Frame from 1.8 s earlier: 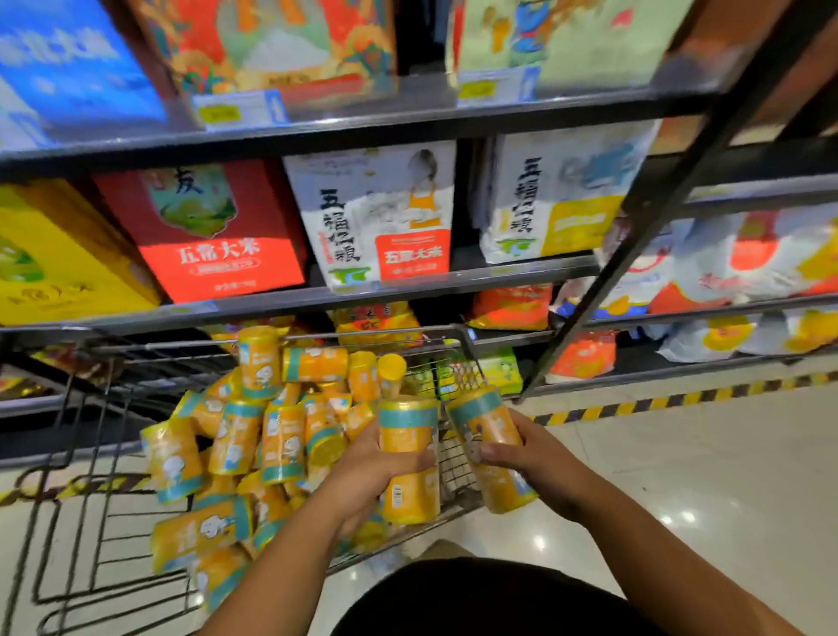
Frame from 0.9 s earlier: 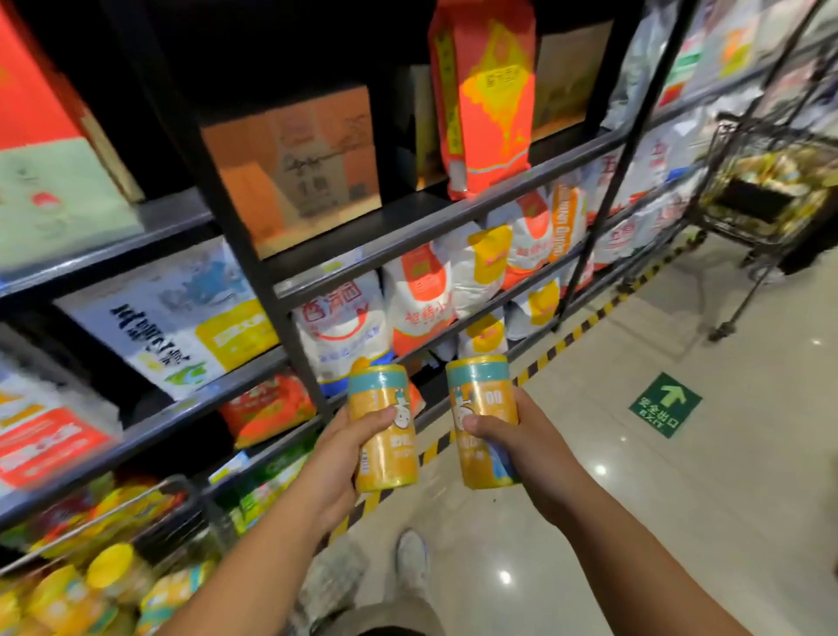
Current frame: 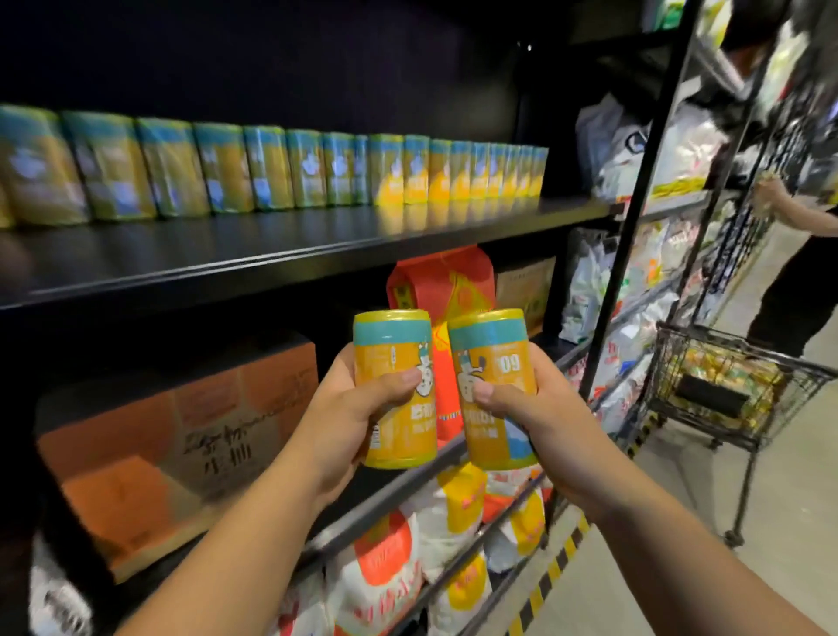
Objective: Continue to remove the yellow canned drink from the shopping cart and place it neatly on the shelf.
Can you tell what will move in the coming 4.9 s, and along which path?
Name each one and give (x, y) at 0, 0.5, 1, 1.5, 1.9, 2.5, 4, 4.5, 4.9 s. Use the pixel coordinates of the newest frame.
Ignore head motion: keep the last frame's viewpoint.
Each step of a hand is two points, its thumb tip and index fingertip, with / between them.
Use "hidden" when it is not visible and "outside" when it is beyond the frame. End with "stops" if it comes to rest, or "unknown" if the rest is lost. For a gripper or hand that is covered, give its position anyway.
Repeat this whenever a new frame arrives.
yellow can with teal band: (395, 388) (363, 270) (295, 205) (264, 219) (264, 220) (277, 223) (259, 194) stops
yellow can with teal band: (496, 388) (448, 262) (370, 203) (351, 213) (355, 208) (330, 195) (302, 193) stops
left hand: (416, 384)/(404, 350) (467, 226)/(420, 195) (434, 166)/(388, 137) (403, 178)/(373, 158) (398, 190)/(361, 166) (394, 186)/(354, 161) (385, 212)/(342, 197) (376, 209)/(340, 204) (431, 218)/(398, 218)
right hand: (474, 387)/(477, 352) (491, 227)/(482, 200) (450, 171)/(445, 150) (432, 180)/(430, 161) (442, 210)/(428, 187) (383, 210)/(367, 193) (427, 213)/(405, 208) (426, 212)/(404, 208) (454, 211)/(438, 213)

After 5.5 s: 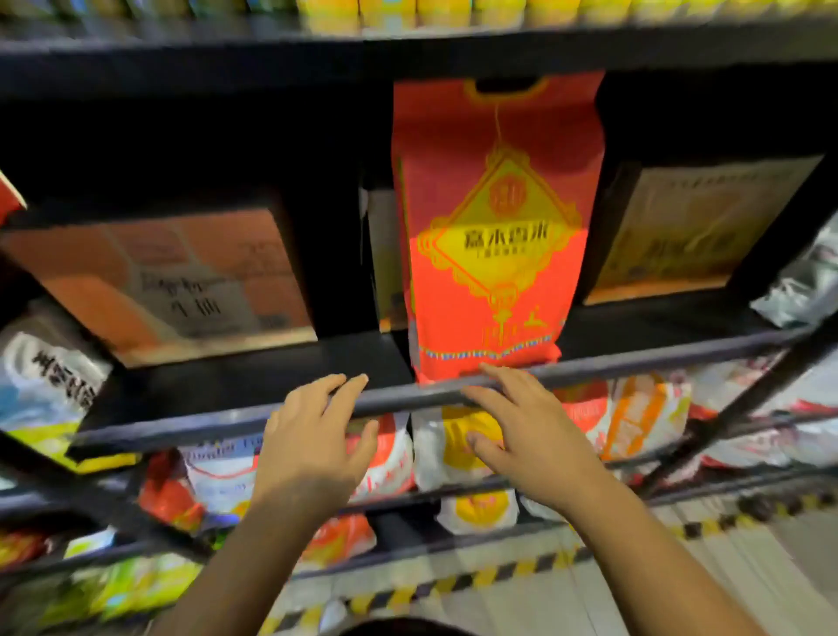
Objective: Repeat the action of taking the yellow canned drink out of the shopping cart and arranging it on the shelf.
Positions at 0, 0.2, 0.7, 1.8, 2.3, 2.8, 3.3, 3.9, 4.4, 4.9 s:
left hand: (371, 426)/(359, 386) (351, 508)/(338, 474) outside outside outside outside outside outside outside outside
right hand: (471, 437)/(466, 398) (451, 498)/(443, 448) outside/(267, 586) outside outside outside outside outside outside outside

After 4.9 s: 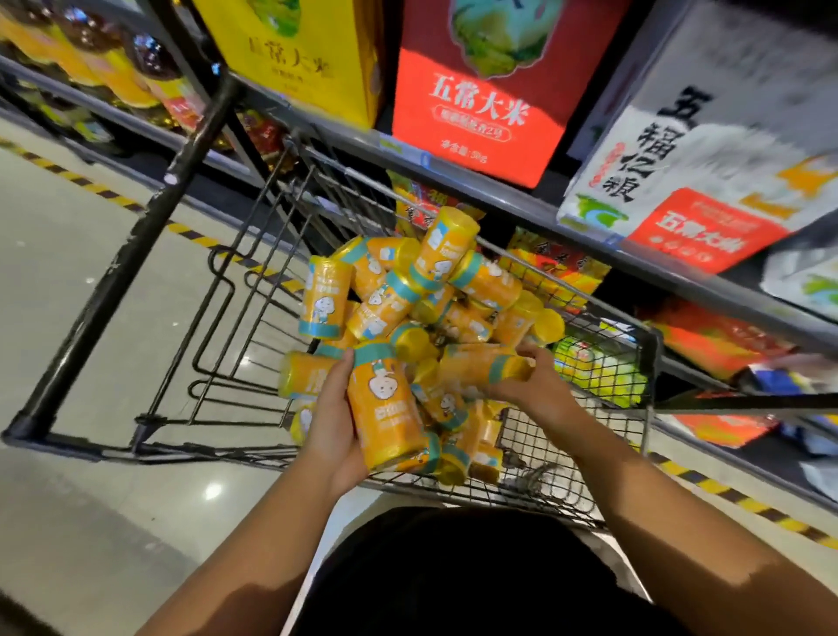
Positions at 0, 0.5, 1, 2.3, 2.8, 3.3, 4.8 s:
yellow can with teal band: (385, 407) (490, 380) (651, 474) hidden hidden hidden hidden
yellow can with teal band: (484, 366) (610, 432) (742, 532) hidden hidden hidden hidden
left hand: (354, 352)/(398, 361) (540, 362)/(534, 372) (828, 535)/(703, 423) unknown
right hand: (482, 389)/(516, 350) (661, 407)/(587, 394) (813, 579)/(826, 518) unknown

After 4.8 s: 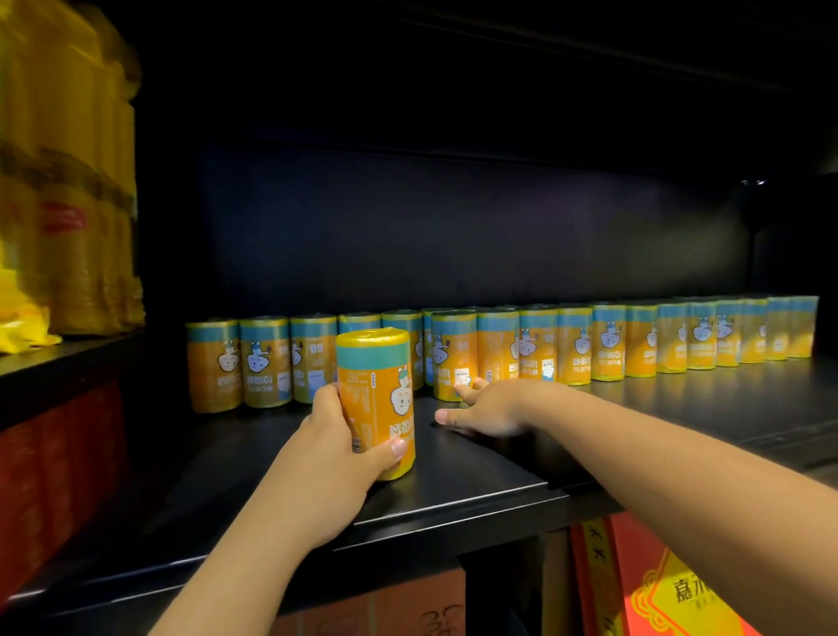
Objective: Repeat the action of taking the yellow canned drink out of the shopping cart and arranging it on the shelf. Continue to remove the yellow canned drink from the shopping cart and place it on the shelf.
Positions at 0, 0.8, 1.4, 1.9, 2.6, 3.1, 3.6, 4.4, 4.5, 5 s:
yellow can with teal band: (377, 403) (414, 405) (427, 362) (427, 356) (489, 404) hidden hidden hidden hidden hidden
left hand: (403, 434)/(353, 380) (452, 511)/(421, 447) (459, 417)/(428, 389) (451, 410)/(430, 387) outside/(496, 591) outside unknown
right hand: (434, 412)/(456, 382) (537, 441)/(512, 414) (549, 446)/(515, 416) (548, 444)/(513, 414) (682, 630)/(656, 597) outside outside unknown

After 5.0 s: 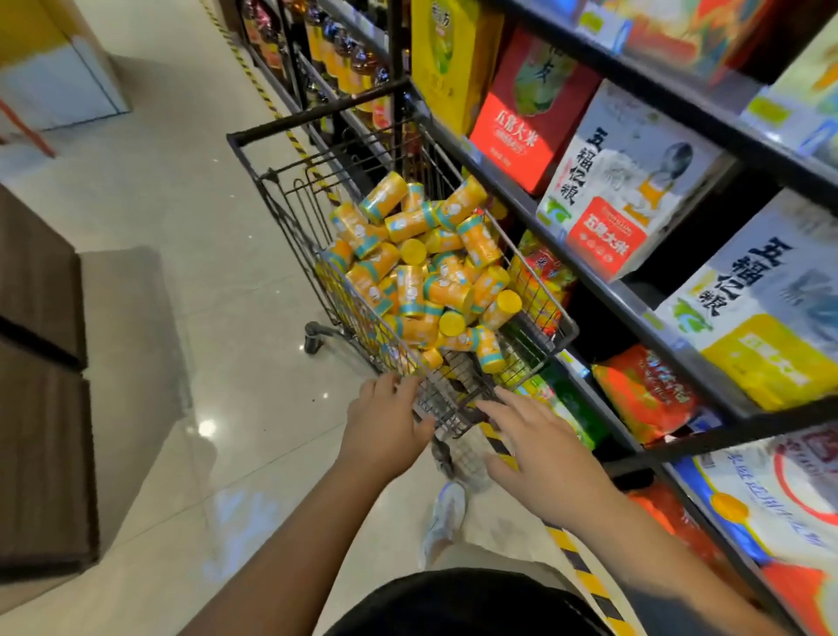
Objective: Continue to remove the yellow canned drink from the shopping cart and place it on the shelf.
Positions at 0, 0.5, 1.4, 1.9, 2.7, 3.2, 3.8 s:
yellow can with teal band: (416, 330) (416, 330) (379, 310) (384, 288) (364, 249) (451, 237) (579, 334)
yellow can with teal band: (448, 294) (448, 294) (448, 294) (448, 294) (447, 292) (500, 253) (670, 431)
left hand: (430, 413)/(417, 373) (416, 331)/(400, 304) (370, 308)/(394, 298) (381, 286)/(398, 270) (379, 207)/(385, 227) (461, 194)/(469, 227) (597, 329)/(619, 309)
right hand: (480, 450)/(475, 392) (459, 334)/(452, 299) (454, 284)/(479, 271) (443, 288)/(465, 277) (428, 291)/(457, 299) (485, 232)/(502, 256) (637, 410)/(679, 425)

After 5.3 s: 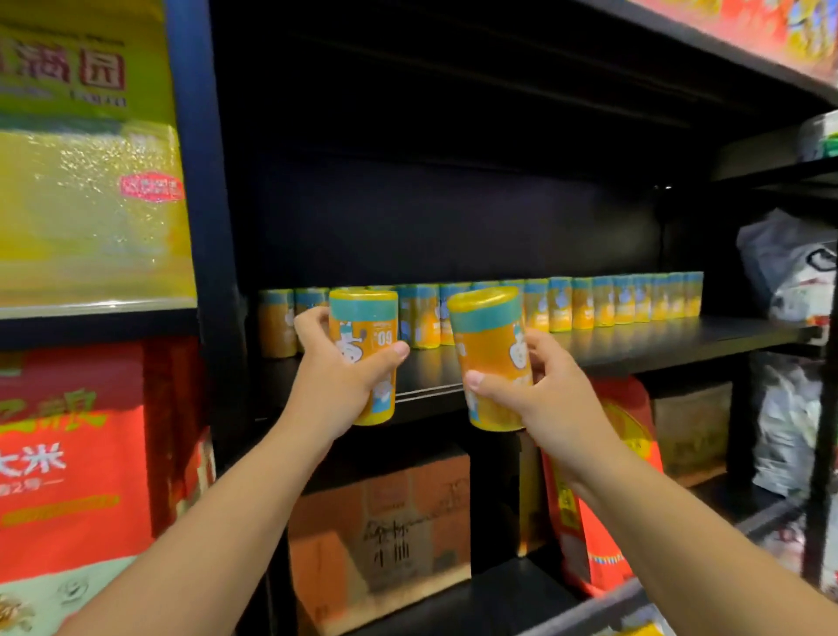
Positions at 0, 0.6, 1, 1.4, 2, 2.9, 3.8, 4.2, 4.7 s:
yellow can with teal band: (364, 355) (326, 355) (324, 353) (326, 353) (322, 356) (326, 338) (345, 323) (344, 330) (344, 330)
yellow can with teal band: (494, 358) (426, 338) (425, 334) (399, 330) (383, 319) (377, 324) stops
left hand: (403, 347)/(342, 310) (393, 363)/(347, 322) (389, 371)/(347, 345) (385, 357)/(337, 342) (372, 357)/(323, 339) (374, 358)/(340, 339) (403, 362)/(365, 361) (438, 384)/(414, 362) outside
right hand: (464, 375)/(490, 337) (439, 349)/(458, 322) (458, 370)/(437, 349) (410, 360)/(403, 341) (388, 348)/(392, 332) (451, 368)/(440, 355) (451, 364)/(443, 358) (499, 376)/(487, 369) outside/(542, 632)

